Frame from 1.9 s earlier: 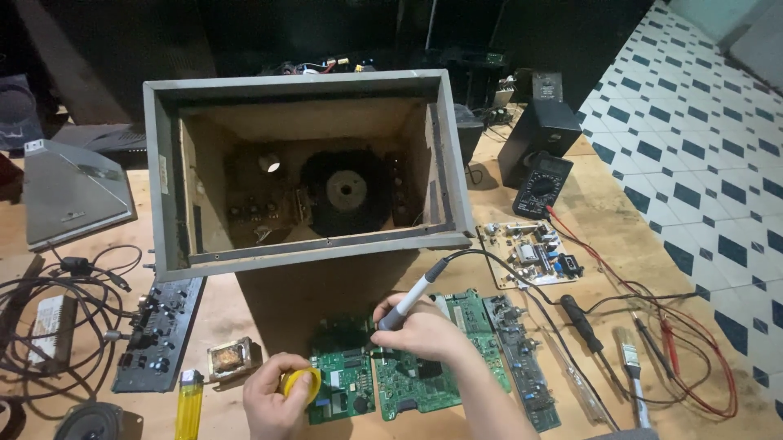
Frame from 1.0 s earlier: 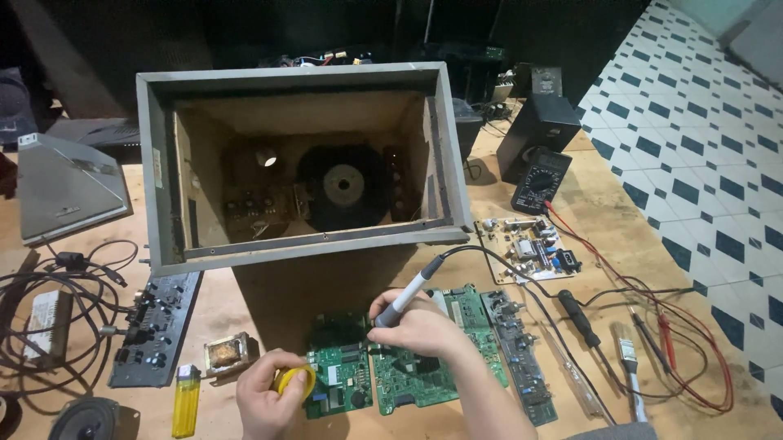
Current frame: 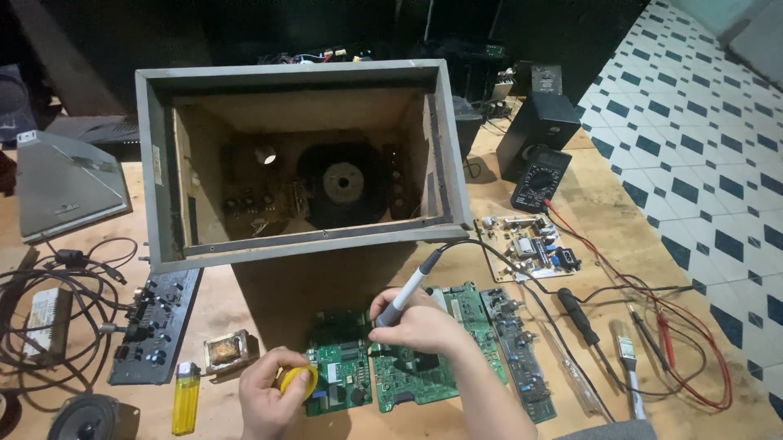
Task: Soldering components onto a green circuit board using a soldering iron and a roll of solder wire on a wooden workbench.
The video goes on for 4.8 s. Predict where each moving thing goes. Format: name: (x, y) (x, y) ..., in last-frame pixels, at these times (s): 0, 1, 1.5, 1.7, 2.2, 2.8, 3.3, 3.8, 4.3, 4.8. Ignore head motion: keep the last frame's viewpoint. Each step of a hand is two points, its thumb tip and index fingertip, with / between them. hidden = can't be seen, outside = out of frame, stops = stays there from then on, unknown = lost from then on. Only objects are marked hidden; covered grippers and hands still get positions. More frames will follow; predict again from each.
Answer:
gray and white soldering iron: (405, 292) (393, 304) (395, 302) (404, 296) (398, 296) stops
yellow spool of solder wire: (298, 381) (287, 383) (285, 383) (278, 382) (281, 379) (287, 384) (287, 383) (286, 386) stops
left hand: (306, 373)/(307, 367) (293, 374)/(295, 370) (291, 373)/(293, 372) (284, 373)/(287, 368) (288, 369)/(289, 365) (292, 376)/(295, 372) (294, 374)/(296, 370) (294, 377)/(298, 374) stops
right hand: (371, 338)/(377, 325) (360, 347)/(364, 335) (361, 348)/(365, 335) (364, 341)/(367, 329) (362, 339)/(366, 328) (370, 346)/(371, 335) (365, 348)/(367, 337) (368, 354)/(368, 342) stops

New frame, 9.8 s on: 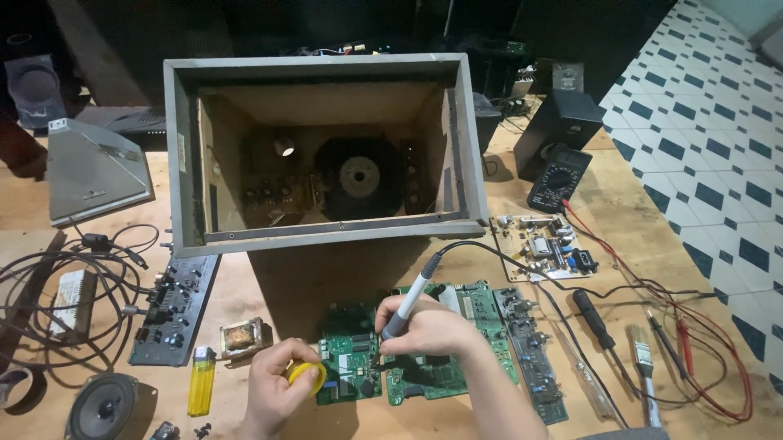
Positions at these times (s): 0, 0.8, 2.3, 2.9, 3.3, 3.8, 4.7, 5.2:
yellow spool of solder wire: (307, 376) (312, 375) (308, 376) (308, 375) (310, 375) (287, 374) stops
left hand: (313, 371)/(318, 367) (321, 370)/(324, 365) (317, 372)/(321, 368) (316, 372)/(321, 367) (318, 372)/(322, 366) (294, 368)/(298, 365) stops
right hand: (385, 350)/(384, 338) (388, 349)/(386, 338) (386, 350)/(383, 340) (388, 351)/(386, 338) (390, 350)/(388, 338) (374, 354)/(374, 341) (373, 358)/(372, 343) (371, 362)/(370, 346)

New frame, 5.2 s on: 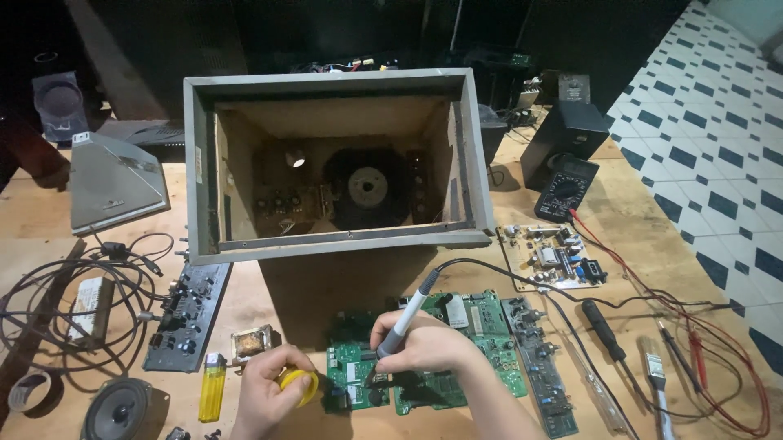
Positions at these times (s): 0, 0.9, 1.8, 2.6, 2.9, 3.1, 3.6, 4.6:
gray and white soldering iron: (407, 314) (408, 313) (401, 318) (418, 302) (404, 310) (399, 314) (395, 319) (393, 322)
yellow spool of solder wire: (298, 386) (298, 387) (297, 385) (270, 381) stops
left hand: (307, 377)/(311, 377) (311, 374)/(312, 374) (312, 372)/(311, 374) (276, 371)/(284, 364) (269, 367)/(276, 364) (278, 369)/(282, 366) stops
right hand: (379, 370)/(378, 355) (378, 370)/(377, 356) (375, 378)/(373, 363) (374, 354)/(377, 341) (358, 350)/(363, 340) (358, 354)/(362, 346) (355, 361)/(359, 349) (354, 365)/(357, 354)

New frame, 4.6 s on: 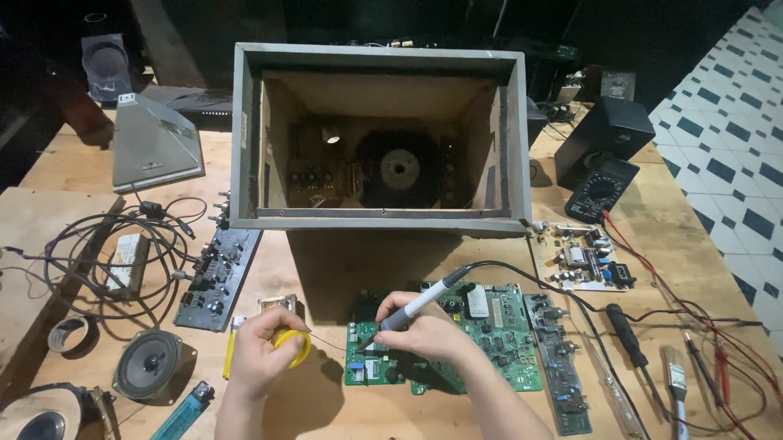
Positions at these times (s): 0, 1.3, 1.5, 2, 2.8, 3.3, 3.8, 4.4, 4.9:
gray and white soldering iron: (418, 302) (421, 307) (421, 308) (418, 307) (429, 307) (426, 314) (432, 312) (434, 309) (457, 294)
right hand: (377, 339)/(381, 329) (384, 353)/(384, 343) (382, 354)/(383, 343) (378, 354)/(380, 343) (386, 355)/(387, 344) (384, 363)/(384, 350) (396, 360)/(394, 345) (402, 358)/(399, 342) (416, 338)/(413, 322)

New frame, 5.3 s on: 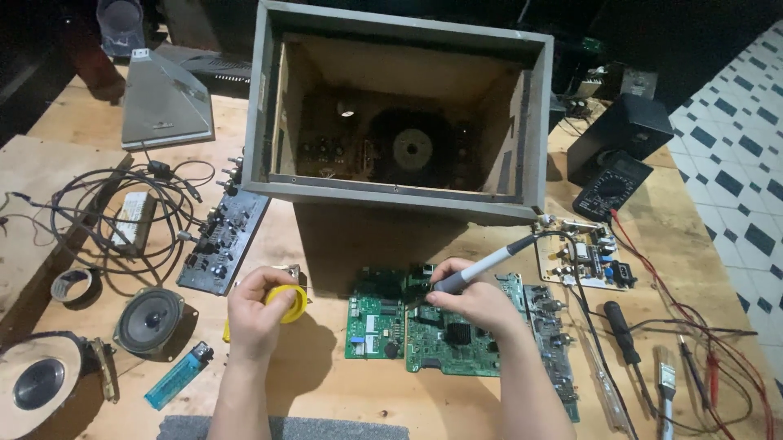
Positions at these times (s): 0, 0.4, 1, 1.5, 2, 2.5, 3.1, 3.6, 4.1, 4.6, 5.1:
gray and white soldering iron: (475, 270) (464, 275) (478, 274) (508, 319) (510, 340) (522, 325) (490, 264) (490, 261) (503, 256) (510, 256) (516, 254)
yellow spool of solder wire: (286, 303) (314, 304) (347, 283) (363, 304) (369, 314) (356, 307) (366, 292) (363, 291) (361, 291) (364, 295) (364, 297)
left hand: (294, 294)/(296, 284) (325, 299)/(328, 293) (347, 275)/(349, 269) (368, 298)/(369, 291) (376, 310)/(376, 300) (363, 301)/(362, 288) (371, 288)/(373, 278) (370, 287)/(374, 277) (368, 286)/(370, 277) (371, 290)/(373, 280) (372, 291)/(375, 285)
right hand: (429, 306)/(431, 290) (424, 319)/(422, 303) (429, 317)/(429, 301) (456, 304)/(457, 295) (461, 314)/(466, 309) (462, 303)/(469, 293) (445, 264)/(451, 264) (445, 263)/(450, 261) (448, 264)/(453, 263) (460, 264)/(473, 262) (462, 250)/(478, 257)

